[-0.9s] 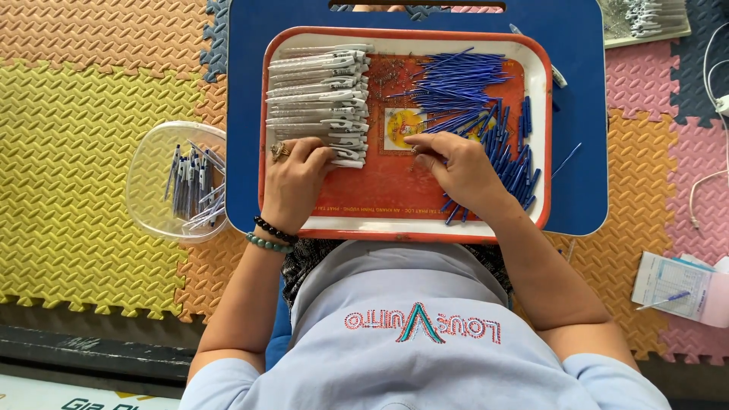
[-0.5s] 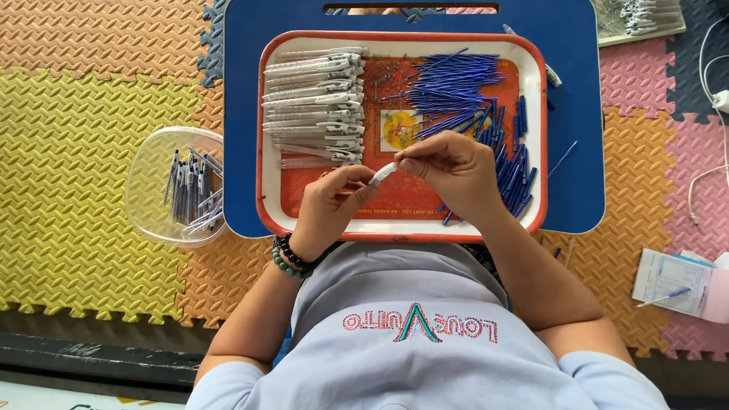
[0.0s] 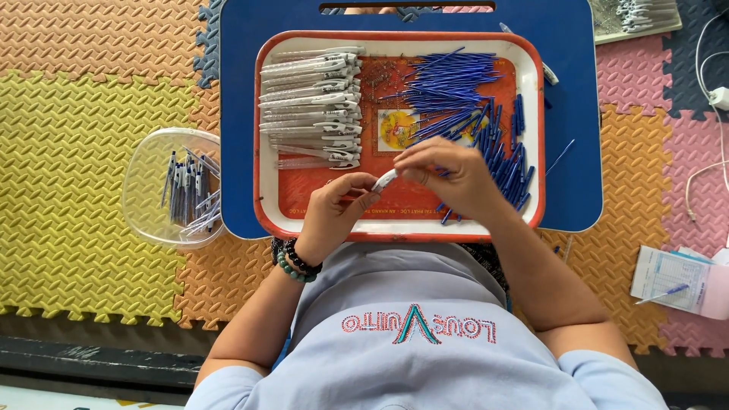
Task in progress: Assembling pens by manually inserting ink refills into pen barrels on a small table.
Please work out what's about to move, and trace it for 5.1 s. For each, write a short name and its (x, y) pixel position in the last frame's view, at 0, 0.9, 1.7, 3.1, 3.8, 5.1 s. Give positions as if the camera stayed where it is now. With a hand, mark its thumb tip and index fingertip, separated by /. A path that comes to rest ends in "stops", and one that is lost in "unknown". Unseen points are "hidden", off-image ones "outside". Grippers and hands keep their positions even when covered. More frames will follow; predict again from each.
white and clear pen barrel: (380, 182) (365, 171) (371, 178) (372, 176) (374, 182) (378, 182)
blue ink refill: hidden (411, 147) (387, 163) hidden hidden hidden
blue pen plunger: hidden hidden hidden (453, 147) (411, 163) hidden
left hand: (378, 195)/(377, 181) (361, 182)/(360, 167) (367, 187)/(368, 172) (372, 185)/(372, 170) (366, 187)/(372, 176) (369, 188)/(373, 181)
right hand: (396, 173)/(395, 166) (445, 134)/(443, 132) (438, 153)/(443, 146) (428, 135)/(420, 133) (412, 161)/(408, 148) (399, 157)/(411, 184)

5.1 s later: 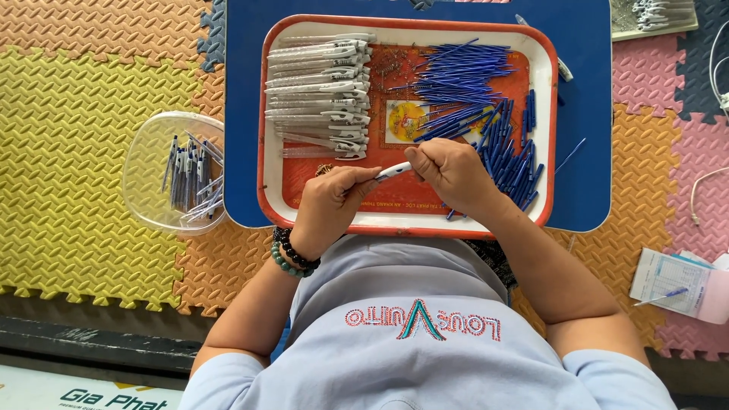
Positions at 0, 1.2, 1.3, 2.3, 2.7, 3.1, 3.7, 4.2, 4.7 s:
white and clear pen barrel: (385, 174) (170, 131) (167, 133) hidden hidden hidden hidden hidden hidden
white and clear pen barrel: (338, 154) (338, 154) (338, 154) (373, 164) (378, 170) (369, 164) (371, 163) (388, 171) (368, 161)
blue ink refill: hidden hidden hidden hidden hidden (442, 122) (418, 142) (422, 156) hidden
left hand: (376, 180)/(380, 173) (163, 146)/(160, 136) (166, 143)/(154, 133) (365, 171)/(368, 161) (371, 177)/(372, 164) (368, 175)/(366, 155) (368, 172)/(369, 155) (386, 178)/(387, 162) (368, 173)/(369, 155)
right hand: (408, 149)/(419, 177) (432, 148)/(417, 147) (423, 151)/(417, 149) (410, 154)/(407, 148) (417, 152)/(411, 147) (457, 117)/(462, 111) (430, 139)/(429, 135) (433, 143)/(419, 130) (487, 171)/(489, 149)

